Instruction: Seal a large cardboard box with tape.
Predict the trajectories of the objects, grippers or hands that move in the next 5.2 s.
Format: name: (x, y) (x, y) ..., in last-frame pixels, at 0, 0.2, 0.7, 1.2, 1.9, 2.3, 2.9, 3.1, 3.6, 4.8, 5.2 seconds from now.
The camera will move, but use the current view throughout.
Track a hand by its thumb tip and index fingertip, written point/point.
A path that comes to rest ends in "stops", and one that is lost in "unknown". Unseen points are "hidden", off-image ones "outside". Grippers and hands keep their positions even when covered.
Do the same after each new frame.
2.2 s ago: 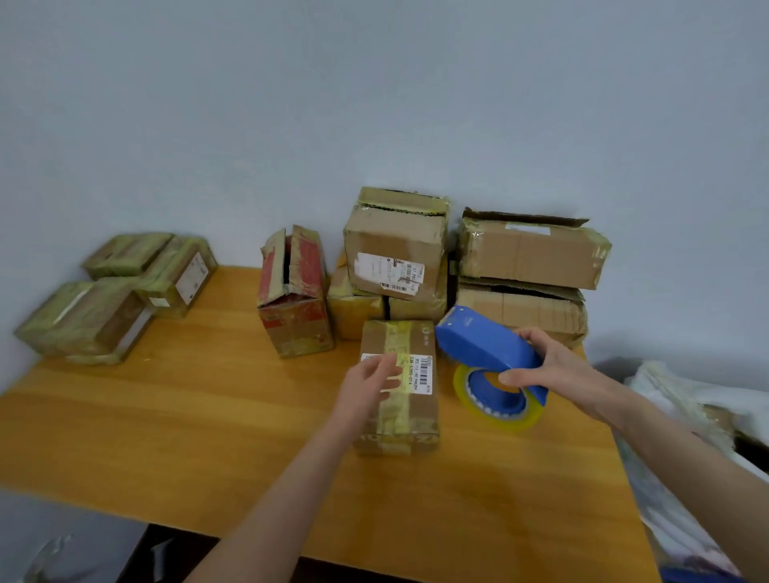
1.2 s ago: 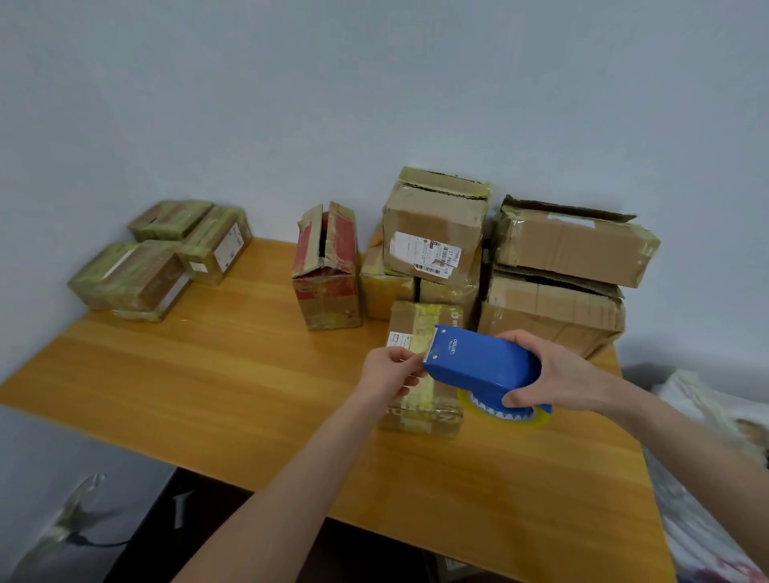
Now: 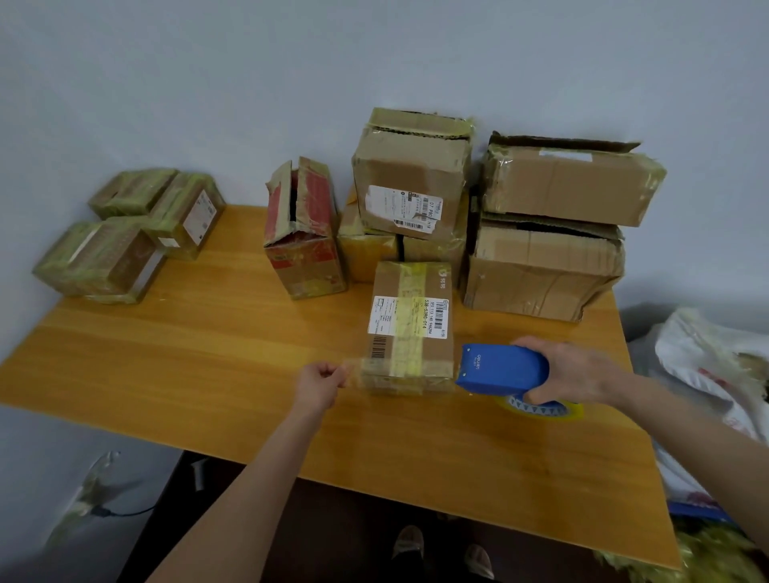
blue tape dispenser with yellow roll: (514, 376) (509, 379) (498, 389) (532, 396) (504, 401) (518, 401) (497, 365) (515, 363) stops
left hand: (345, 367)/(341, 380) (353, 368)/(349, 388) (406, 363)/(410, 338) (427, 404)/(437, 352) (427, 406)/(442, 353) (429, 402)/(439, 348) (436, 389)/(435, 345) (394, 357)/(383, 324) (363, 357)/(346, 338) (391, 372)/(374, 329) (370, 346)/(368, 346)
right hand: (523, 398)/(503, 349) (519, 403)/(501, 353) (496, 409)/(492, 352) (541, 417)/(518, 352) (486, 403)/(470, 363) (500, 399)/(491, 359) (500, 335)/(515, 343) (449, 343)/(464, 312) (429, 359)/(450, 327) (419, 369)/(439, 330) (426, 353)/(443, 347)

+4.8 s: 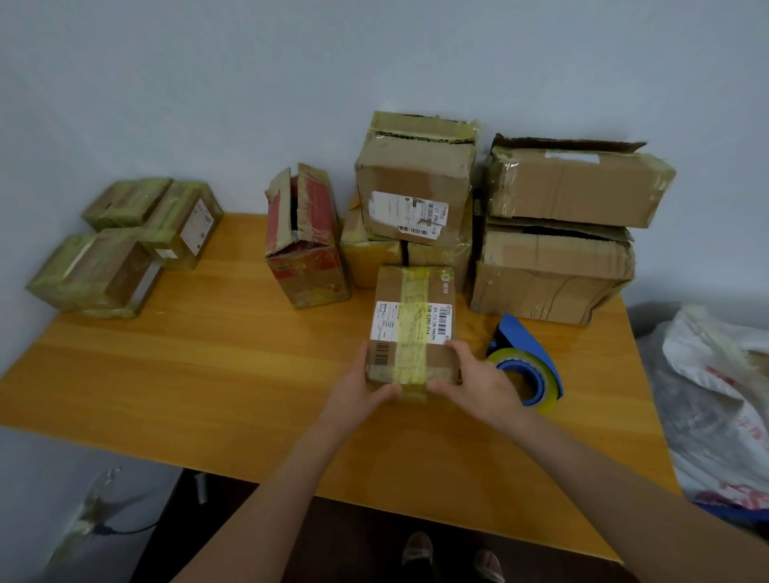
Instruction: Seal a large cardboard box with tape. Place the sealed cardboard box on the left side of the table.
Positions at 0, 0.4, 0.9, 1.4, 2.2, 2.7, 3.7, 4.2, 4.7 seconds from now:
brown cardboard box with yellow tape and white label: (412, 331) (412, 331) (411, 330) (368, 304) (144, 197) (97, 193) (93, 198) stops
red and brown cardboard box: (305, 237) (305, 237) (305, 237) (305, 237) (305, 237) (305, 237) (305, 237) (301, 235) (286, 246)
left hand: (399, 383)/(380, 339) (377, 356)/(374, 355) (389, 349)/(368, 337) (333, 346)/(318, 330) (83, 232)/(79, 217) (30, 201)/(35, 193) (146, 184)/(155, 171) (261, 208)/(254, 191) (223, 214)/(202, 202)
right hand: (428, 379)/(447, 338) (434, 362)/(451, 354) (424, 364)/(447, 350) (384, 374)/(412, 324) (138, 239)/(183, 214) (81, 212)/(116, 204) (157, 189)/(178, 181) (279, 230)/(330, 221) (302, 272)/(312, 257)

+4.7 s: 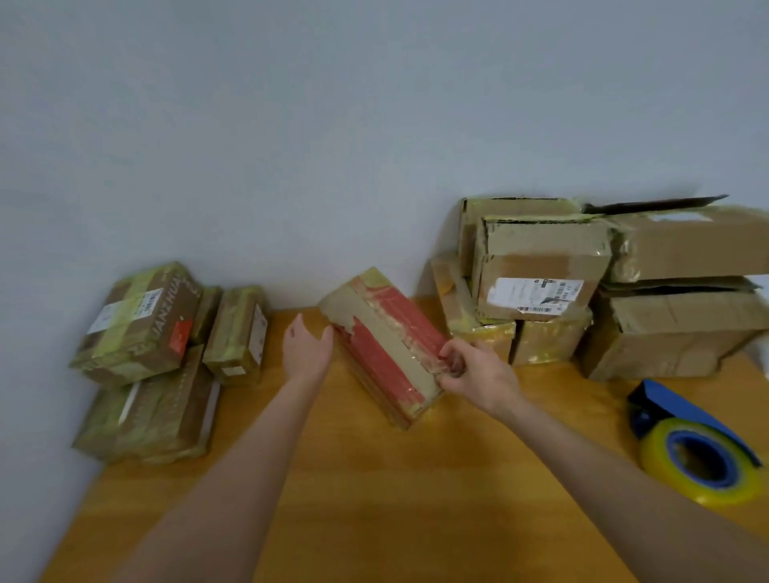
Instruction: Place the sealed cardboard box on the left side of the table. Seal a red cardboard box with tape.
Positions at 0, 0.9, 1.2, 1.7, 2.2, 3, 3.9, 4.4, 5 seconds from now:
blue tape dispenser with yellow roll: (694, 445) (694, 445) (694, 445) (712, 449) (748, 439) (646, 380) (678, 381) (676, 393) (666, 394)
red and brown cardboard box: (390, 346) (574, 429) (602, 436) (608, 442) stops
left hand: (326, 324)/(295, 313) (515, 404)/(478, 380) (547, 422)/(504, 382) (650, 451)/(578, 401) (665, 466)/(577, 398) (508, 393)/(507, 393) (463, 400)/(468, 416) (481, 422)/(490, 447) (616, 446)/(555, 391)
right hand: (435, 377)/(439, 356) (660, 385)/(672, 385) (709, 385)/(705, 385) (731, 454)/outside (745, 421)/(750, 420) (681, 410)/(655, 357) (721, 401)/(656, 350) (716, 412)/(648, 357) (701, 413)/(636, 356)

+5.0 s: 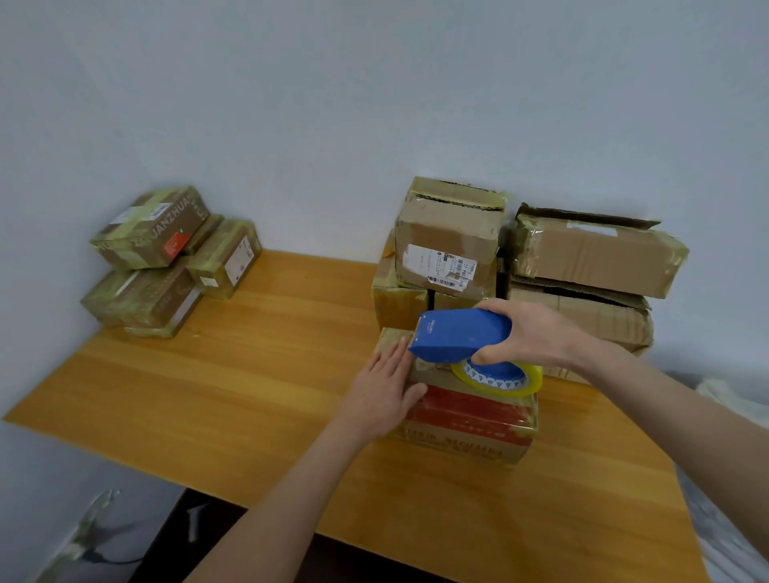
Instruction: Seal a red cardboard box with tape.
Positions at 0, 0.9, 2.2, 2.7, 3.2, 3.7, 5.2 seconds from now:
blue tape dispenser with yellow roll: (476, 350) (491, 353) (520, 366) (533, 384) (576, 393) (574, 414) (591, 440)
red and brown cardboard box: (454, 400) (424, 390) (416, 392) (417, 390) (414, 386) (418, 385) (409, 381)
left hand: (430, 382)/(413, 339) (406, 401)/(393, 339) (422, 378)/(414, 339) (466, 412)/(446, 350) (464, 416)/(441, 349) (476, 399)/(449, 346) (474, 392)/(472, 354)
right hand: (472, 357)/(465, 316) (476, 362)/(479, 316) (508, 371)/(509, 335) (517, 403)/(524, 353) (567, 407)/(553, 359) (564, 426)/(559, 381) (567, 440)/(556, 418)

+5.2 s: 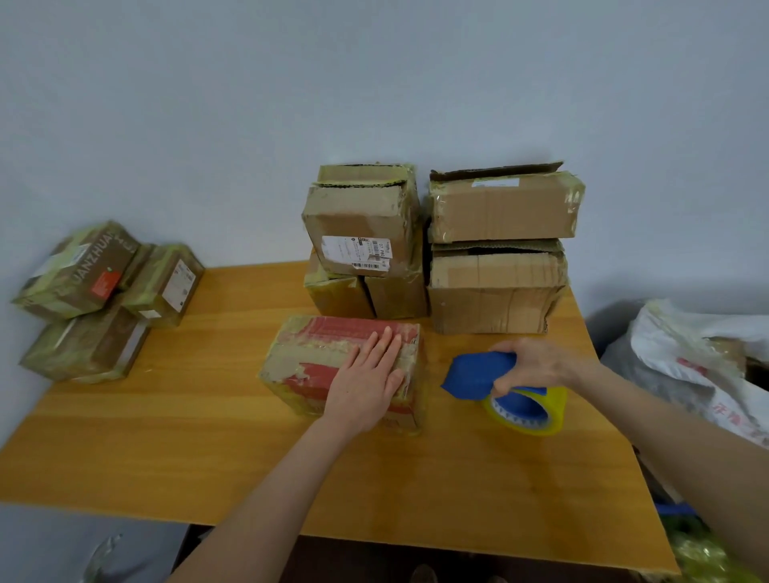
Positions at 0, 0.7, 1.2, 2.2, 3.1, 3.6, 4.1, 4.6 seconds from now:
blue tape dispenser with yellow roll: (505, 389) (484, 354) (472, 354) (432, 321) (437, 349) (423, 349) (442, 363) (486, 383)
red and brown cardboard box: (344, 370) (361, 378) (379, 381) (377, 361) stops
left hand: (403, 367)/(398, 330) (409, 396)/(380, 334) (400, 431)/(394, 352) (361, 287)/(386, 312) (367, 326)/(387, 341) (365, 344)/(372, 351) (320, 357)/(325, 366) (313, 383)/(319, 394)
right hand: (489, 393)/(486, 374) (476, 341)/(485, 326) (463, 343)/(478, 324) (441, 345)/(434, 303) (452, 371)/(434, 326) (434, 370)/(418, 324) (450, 380)/(417, 329) (497, 402)/(466, 353)

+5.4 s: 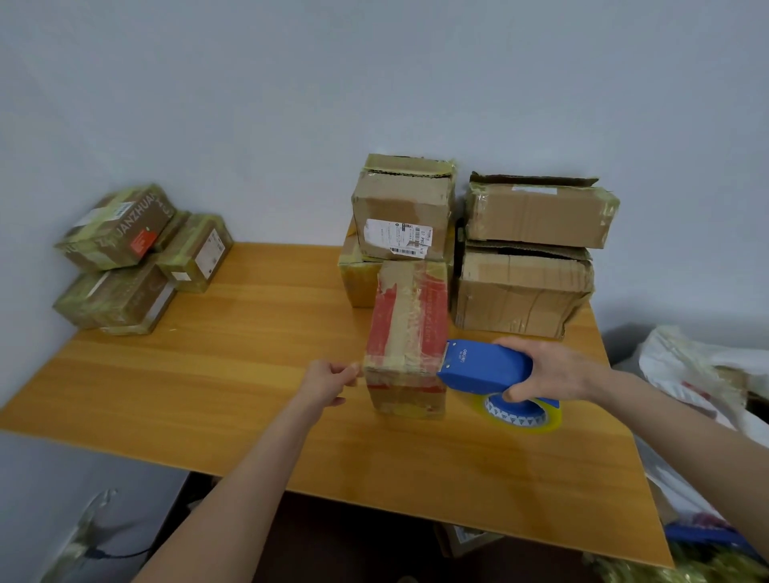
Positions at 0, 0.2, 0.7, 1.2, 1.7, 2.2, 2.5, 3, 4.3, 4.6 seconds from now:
blue tape dispenser with yellow roll: (500, 379) (502, 380) (506, 379) (545, 390) (506, 386) (515, 391) (531, 389) (504, 388) (518, 382) (518, 382)
left hand: (357, 360)/(358, 378) (351, 375)/(327, 385) (431, 390)/(432, 339) (423, 399)/(431, 343) (421, 400)/(434, 342) (419, 397)/(436, 342) (419, 398)/(435, 342) (424, 400)/(436, 344) (380, 371)/(360, 367) (407, 381)/(374, 322)
right hand: (503, 396)/(484, 354) (502, 397)/(486, 352) (503, 399)/(490, 349) (550, 411)/(525, 362) (500, 400)/(480, 356) (496, 396)/(484, 361) (508, 379)/(517, 367) (512, 362)/(519, 385) (429, 380)/(439, 336) (404, 377)/(435, 335)

